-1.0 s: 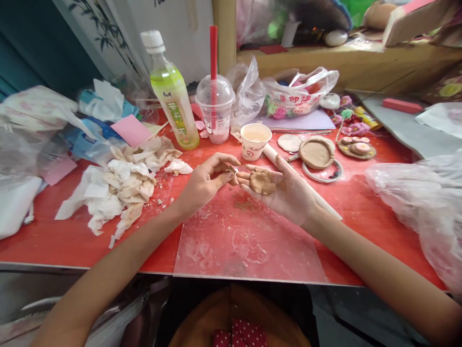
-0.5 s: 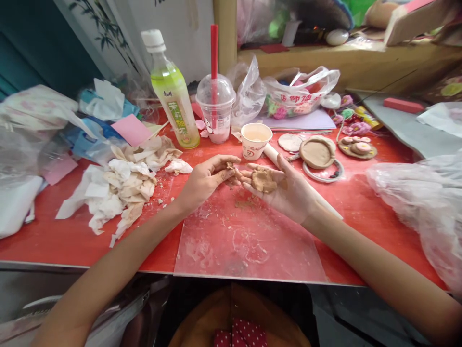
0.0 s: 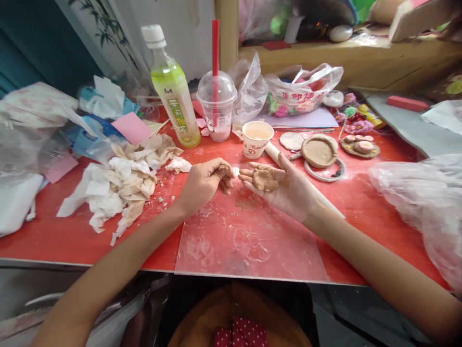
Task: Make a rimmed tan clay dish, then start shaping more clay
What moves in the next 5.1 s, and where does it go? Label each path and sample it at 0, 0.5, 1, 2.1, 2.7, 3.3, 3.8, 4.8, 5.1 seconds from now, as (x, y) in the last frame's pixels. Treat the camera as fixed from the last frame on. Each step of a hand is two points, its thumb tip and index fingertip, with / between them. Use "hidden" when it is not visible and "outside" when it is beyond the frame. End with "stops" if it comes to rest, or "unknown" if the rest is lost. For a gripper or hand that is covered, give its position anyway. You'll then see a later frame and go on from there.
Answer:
small bit of tan clay: (224, 171) (223, 166) (219, 165) (211, 161) (215, 155) (216, 161) (215, 159) (215, 159) (218, 165)
left hand: (229, 167)/(232, 177) (229, 170)/(237, 157) (225, 165)/(230, 165) (213, 159)/(221, 161) (220, 147)/(219, 163) (223, 164)/(225, 166) (218, 170)/(225, 156) (218, 156)/(220, 165) (224, 167)/(223, 171)

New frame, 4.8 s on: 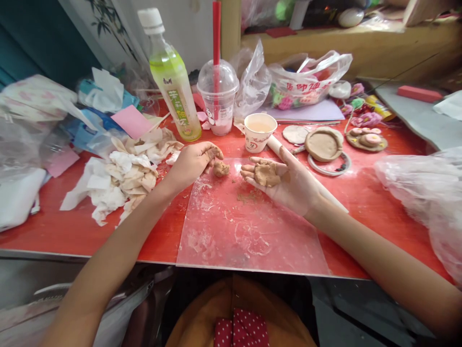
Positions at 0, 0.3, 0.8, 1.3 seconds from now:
left hand: (220, 149)/(222, 158) (226, 160)/(224, 165) (221, 149)/(219, 154) (216, 144)/(216, 159)

